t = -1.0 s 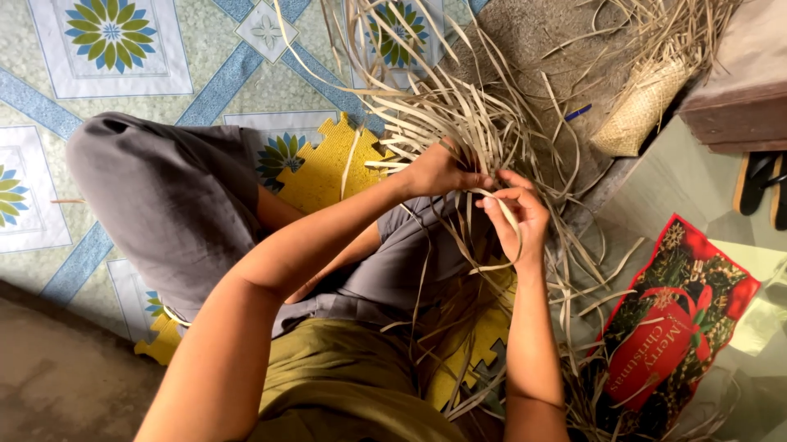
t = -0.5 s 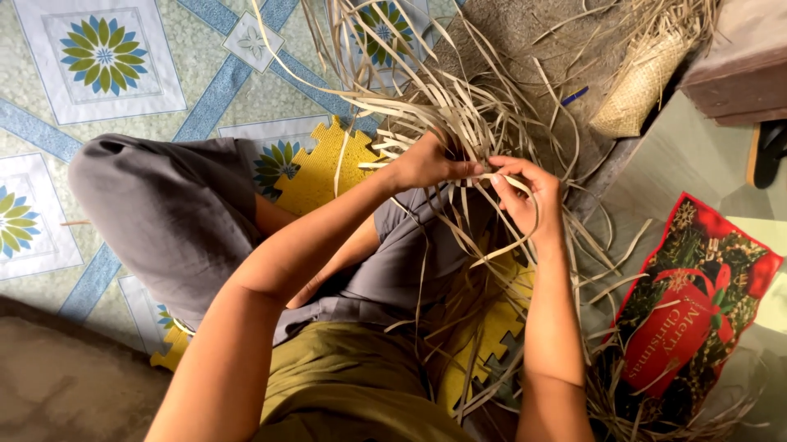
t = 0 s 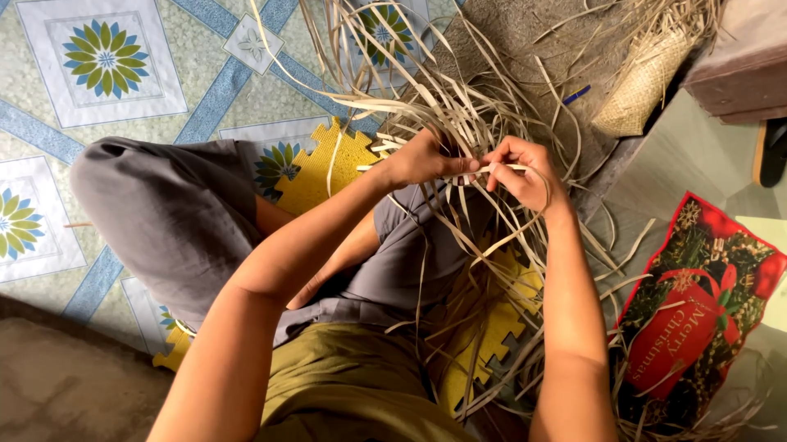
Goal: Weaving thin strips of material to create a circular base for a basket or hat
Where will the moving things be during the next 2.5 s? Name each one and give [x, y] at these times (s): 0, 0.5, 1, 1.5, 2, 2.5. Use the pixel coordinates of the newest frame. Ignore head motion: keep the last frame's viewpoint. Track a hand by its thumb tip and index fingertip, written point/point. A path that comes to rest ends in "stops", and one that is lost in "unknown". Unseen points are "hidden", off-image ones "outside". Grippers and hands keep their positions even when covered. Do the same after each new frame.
partly woven straw base with loose strips: [455, 138] [450, 138] [449, 140] [448, 138] [445, 139] [432, 143]
left hand: [483, 165]/[479, 168] [479, 163]/[476, 163] [477, 182]/[471, 169] [477, 183]/[480, 175] [473, 182]/[471, 170] [424, 190]/[415, 192]
right hand: [489, 166]/[491, 169] [481, 177]/[484, 171] [481, 179]/[487, 168] [482, 172]/[476, 155] [479, 180]/[478, 154] [471, 182]/[474, 163]

